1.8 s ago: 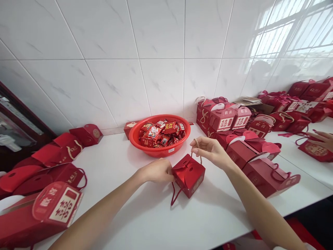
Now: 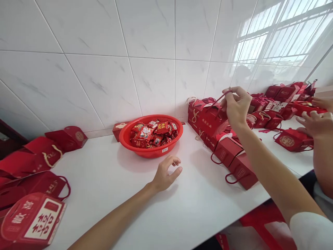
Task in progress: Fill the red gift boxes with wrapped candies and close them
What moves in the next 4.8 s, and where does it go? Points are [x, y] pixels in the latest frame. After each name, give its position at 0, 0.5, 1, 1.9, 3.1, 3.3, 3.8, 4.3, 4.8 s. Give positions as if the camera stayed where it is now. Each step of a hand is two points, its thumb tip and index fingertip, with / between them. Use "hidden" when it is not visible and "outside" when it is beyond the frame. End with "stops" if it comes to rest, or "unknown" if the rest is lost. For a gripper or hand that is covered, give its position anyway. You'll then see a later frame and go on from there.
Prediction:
small red gift box with rope handles: [212, 122] [217, 122] [218, 127] [221, 132] stops
small red gift box with round gold emblem: [43, 186] [43, 186] [43, 186] [43, 186] [96, 165] [101, 163] [128, 175] [166, 178] [169, 177]
left hand: [181, 167]/[180, 166] [182, 175]/[183, 178] [182, 177]/[184, 181] [183, 179]/[184, 181] unknown
right hand: [226, 89]/[222, 93] [226, 103]/[224, 104] [223, 107]/[222, 109] [207, 123]/[208, 121] [185, 159]/[184, 164] [185, 160]/[184, 164] [181, 166]/[180, 169] [170, 168]/[167, 169] [173, 188]/[183, 190]

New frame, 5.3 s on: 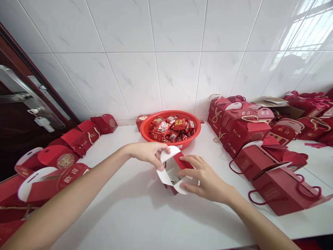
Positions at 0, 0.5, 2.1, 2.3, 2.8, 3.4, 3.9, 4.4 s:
left hand: [163, 171]/[170, 158] [162, 179]/[162, 162] unknown
right hand: [181, 186]/[177, 178] [182, 177]/[186, 151] [178, 127]/[180, 127] [179, 125]/[180, 125] [172, 126]/[174, 121] [176, 125]/[175, 119] [170, 128]/[175, 124] [179, 117]/[180, 118]

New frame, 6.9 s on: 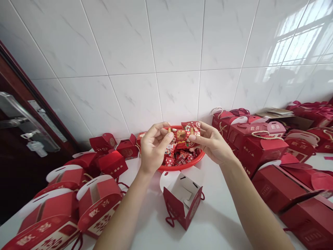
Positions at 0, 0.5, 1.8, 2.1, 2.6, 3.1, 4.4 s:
bunch of red and gold wrapped candies: [184, 135] [186, 135] [186, 130] [186, 130] [189, 132] [192, 134] [194, 136]
left hand: [174, 133]/[170, 127] [174, 135]/[170, 130] [174, 133]/[168, 131] [178, 136]/[176, 134] [179, 138]/[178, 134] [183, 141]/[181, 141] [178, 139]/[171, 146]
right hand: [189, 138]/[185, 126] [190, 135]/[186, 128] [192, 131]/[187, 125] [189, 131]/[185, 126] [191, 130]/[189, 128] [187, 133]/[187, 130] [191, 133]/[192, 133]

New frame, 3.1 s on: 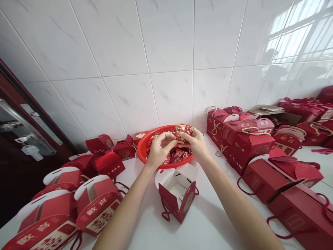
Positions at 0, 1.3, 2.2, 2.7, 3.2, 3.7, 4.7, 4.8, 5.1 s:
left hand: [176, 140]/[174, 139] [171, 137]/[166, 145] [166, 135]/[166, 136] [167, 139]/[164, 138] [168, 141]/[166, 136] [167, 138]/[166, 135] [169, 141]/[163, 132] [169, 142]/[163, 132] [170, 142]/[165, 136]
right hand: [179, 132]/[180, 128] [184, 131]/[185, 132] [182, 134]/[182, 133] [179, 139]/[178, 133] [180, 137]/[180, 133] [180, 137]/[181, 133] [185, 134]/[188, 132] stops

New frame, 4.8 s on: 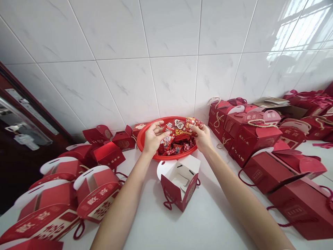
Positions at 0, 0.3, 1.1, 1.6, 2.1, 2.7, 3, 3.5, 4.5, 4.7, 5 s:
bunch of red and gold wrapped candies: [188, 126] [189, 127] [189, 128] [184, 130] [187, 129] [194, 129] [195, 133] [188, 152] [184, 194] stops
left hand: [171, 133]/[164, 123] [172, 133]/[166, 127] [173, 134]/[169, 124] [177, 137]/[172, 130] [177, 134]/[178, 125] [176, 132]/[174, 124] [177, 150]/[180, 142] [164, 184]/[167, 169] [170, 152]/[173, 152] [173, 157]/[176, 152] [174, 153]/[173, 148]
right hand: [188, 125]/[191, 123] [189, 125]/[192, 124] [186, 127]/[187, 123] [180, 131]/[179, 127] [183, 129]/[181, 124] [188, 126]/[186, 123] [189, 129]/[190, 126] [175, 158]/[176, 155] [190, 137]/[191, 141] [195, 134]/[195, 138] [192, 135]/[193, 138]

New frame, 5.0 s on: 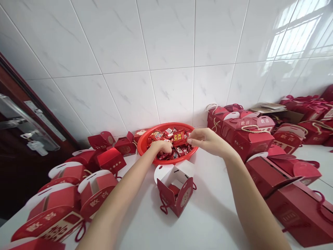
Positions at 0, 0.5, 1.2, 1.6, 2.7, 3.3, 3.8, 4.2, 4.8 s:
small red gift box with round gold emblem: [175, 190] [175, 190] [175, 190] [175, 190] [179, 197] [180, 196] [180, 192] [182, 193] [183, 192]
few dark red wrapped candies: hidden hidden [169, 148] [173, 144] [182, 192] [182, 192] [182, 192] hidden hidden
left hand: [173, 158]/[173, 153] [169, 158]/[171, 156] [176, 147]/[169, 150] [174, 137]/[172, 142] [159, 210]/[165, 194] [155, 198]/[164, 191] [167, 202]/[167, 185] [175, 187]/[175, 179] [183, 193]/[177, 186]
right hand: [187, 141]/[188, 144] [179, 148]/[180, 149] [179, 147]/[180, 148] [173, 148]/[176, 147] [195, 188]/[187, 172] [198, 181]/[197, 188] [189, 197]/[185, 187] [190, 189]/[184, 176] [187, 194]/[182, 174]

